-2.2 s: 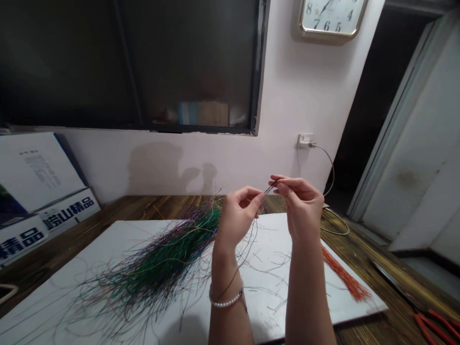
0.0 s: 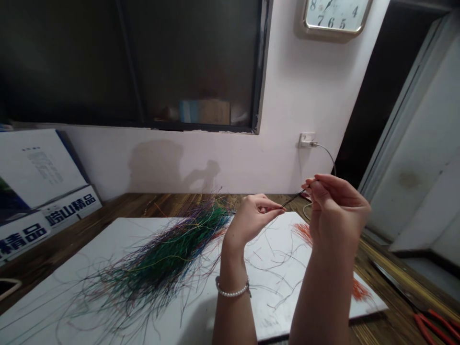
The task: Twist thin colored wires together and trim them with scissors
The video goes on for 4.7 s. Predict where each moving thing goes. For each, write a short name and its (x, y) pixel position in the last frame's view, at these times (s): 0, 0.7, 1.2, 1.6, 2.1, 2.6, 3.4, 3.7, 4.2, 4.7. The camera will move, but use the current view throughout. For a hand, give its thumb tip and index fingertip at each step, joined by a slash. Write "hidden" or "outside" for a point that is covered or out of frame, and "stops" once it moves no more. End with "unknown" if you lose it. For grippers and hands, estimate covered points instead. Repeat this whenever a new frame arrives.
small bundle of thin dark wires: (289, 201) (295, 200) (295, 203) (283, 204) (277, 200) (283, 201) (242, 239) (245, 236) (242, 240) (239, 246)
left hand: (287, 211)/(287, 213) (283, 210)/(282, 211) (287, 210)/(284, 215) (276, 208)/(276, 215) (275, 197)/(280, 192) (288, 195)/(290, 204) (279, 201)/(289, 205) (281, 201)/(291, 205) unknown
right hand: (309, 181)/(318, 177) (333, 183)/(350, 179) (331, 185)/(349, 181) (309, 183)/(319, 181) (289, 185)/(296, 181) (292, 191)/(302, 185) (288, 195)/(294, 183) (294, 191)/(302, 178) (216, 243)/(207, 247) (199, 253)/(190, 259)

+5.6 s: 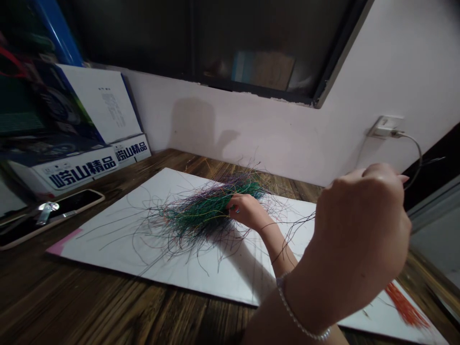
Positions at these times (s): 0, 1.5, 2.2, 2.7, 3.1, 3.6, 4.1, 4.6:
small bundle of thin dark wires: (306, 219) (295, 141) (262, 146) (274, 143) (266, 130) (260, 125) (255, 124) (294, 126)
single thin dark wire: hidden hidden (280, 162) (329, 160) (289, 160) (291, 172) (301, 157) (320, 177)
left hand: (404, 185)/(417, 191) (292, 146)/(299, 151) (264, 148)/(265, 152) (275, 147)/(275, 152) (270, 138)/(270, 141) (265, 134)/(267, 135) (259, 132)/(260, 135) (294, 132)/(295, 143)
right hand: (234, 212)/(227, 213) (264, 184)/(263, 183) (283, 169)/(283, 169) (327, 167)/(325, 171) (303, 178)/(306, 177) (294, 191)/(296, 186) (314, 165)/(312, 168) (323, 174)/(321, 180)

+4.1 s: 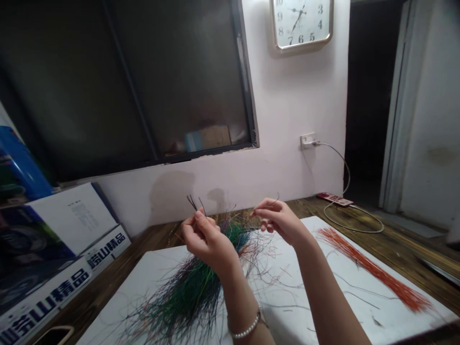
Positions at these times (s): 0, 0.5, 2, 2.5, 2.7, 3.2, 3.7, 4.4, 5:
small bundle of thin dark wires: (195, 209) (222, 198) (223, 200) (215, 204) (218, 202) (253, 199) (257, 199) (259, 203) (264, 199)
single thin dark wire: (241, 212) (254, 226) (239, 231) (241, 248) (243, 250) hidden hidden hidden hidden
left hand: (199, 214)/(204, 212) (223, 203)/(229, 207) (225, 203)/(229, 207) (224, 205)/(223, 209) (223, 205)/(226, 209) (250, 205)/(253, 211) (256, 203)/(259, 215) (260, 206)/(259, 217) (262, 203)/(259, 220)
right hand: (256, 211)/(258, 212) (254, 223)/(258, 226) (239, 236)/(242, 238) (246, 247)/(246, 246) (248, 251)/(245, 251) (250, 208)/(249, 207) (258, 206)/(262, 200) (267, 215)/(271, 199) (268, 203)/(285, 197)

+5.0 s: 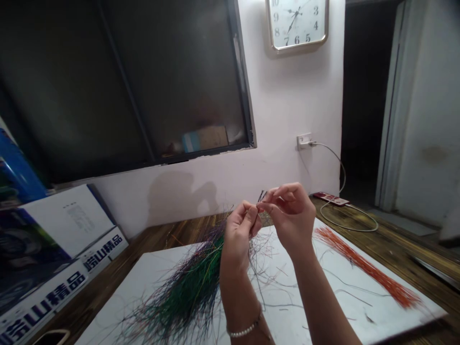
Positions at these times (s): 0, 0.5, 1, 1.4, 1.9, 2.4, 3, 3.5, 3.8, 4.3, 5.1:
small bundle of thin dark wires: (259, 201) (261, 207) (265, 201) (266, 199) (272, 197) (268, 195) (264, 195) (267, 195) stops
left hand: (257, 205)/(254, 222) (261, 208)/(259, 223) (270, 205)/(274, 218) (268, 204)/(268, 219) (271, 200)/(278, 214) (268, 200)/(276, 213) (265, 199)/(273, 209) (269, 200)/(275, 210) (269, 201)/(275, 211) (267, 202)/(273, 212) (267, 203)/(276, 214)
right hand: (262, 205)/(278, 200) (266, 206)/(262, 196) (271, 203)/(267, 196) (271, 203)/(270, 192) (278, 196)/(276, 188) (282, 196)/(278, 192) (276, 198)/(270, 190) (275, 199)/(272, 191) (275, 201)/(271, 192) (273, 204)/(262, 194) (272, 204)/(269, 197)

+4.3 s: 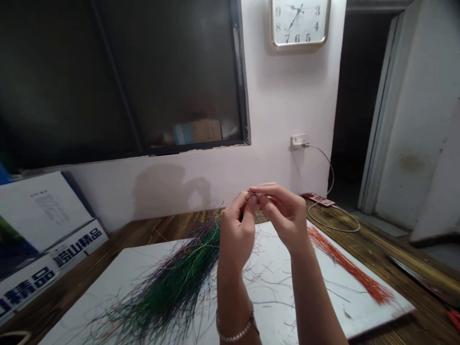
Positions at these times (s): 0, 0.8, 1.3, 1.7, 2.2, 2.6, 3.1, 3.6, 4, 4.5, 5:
small bundle of thin dark wires: (254, 195) (255, 195) (257, 195) (259, 195) (260, 195) (259, 193) (258, 192) (259, 193) (268, 197) (272, 201) (276, 203)
left hand: (256, 198)/(261, 210) (256, 199)/(264, 212) (257, 199)/(267, 209) (258, 198)/(268, 210) (259, 199)/(268, 209) (259, 197)/(268, 208) (259, 198)/(268, 201) (258, 199)/(267, 206) (268, 202)/(277, 211) (273, 206)/(278, 219) (281, 209)/(284, 226)
right hand: (262, 201)/(251, 190) (261, 201)/(258, 193) (263, 201)/(265, 193) (264, 200)/(270, 197) (266, 201)/(265, 193) (268, 200)/(262, 183) (263, 202)/(251, 183) (265, 201)/(252, 185) (277, 195)/(264, 196) (278, 203)/(272, 203) (280, 198)/(279, 208)

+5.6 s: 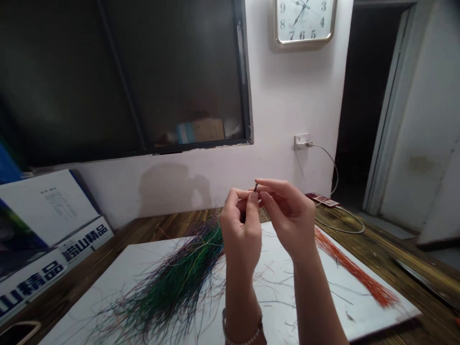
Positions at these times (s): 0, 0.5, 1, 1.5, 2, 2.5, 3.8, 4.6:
small bundle of thin dark wires: (255, 190) (253, 191) (249, 192) (231, 205) (234, 221) (270, 201) (290, 184) (289, 189)
left hand: (257, 194)/(259, 205) (256, 195)/(258, 206) (251, 196)/(252, 206) (246, 196)/(249, 198) (254, 202)/(261, 197) (265, 212)/(279, 219) (266, 218)/(266, 216) (255, 218)/(260, 214)
right hand: (264, 197)/(259, 182) (261, 200)/(255, 184) (256, 207)/(246, 185) (264, 193)/(257, 177) (265, 188)/(233, 191) (263, 195)/(258, 185) (276, 189)/(269, 181) (274, 193)/(265, 185)

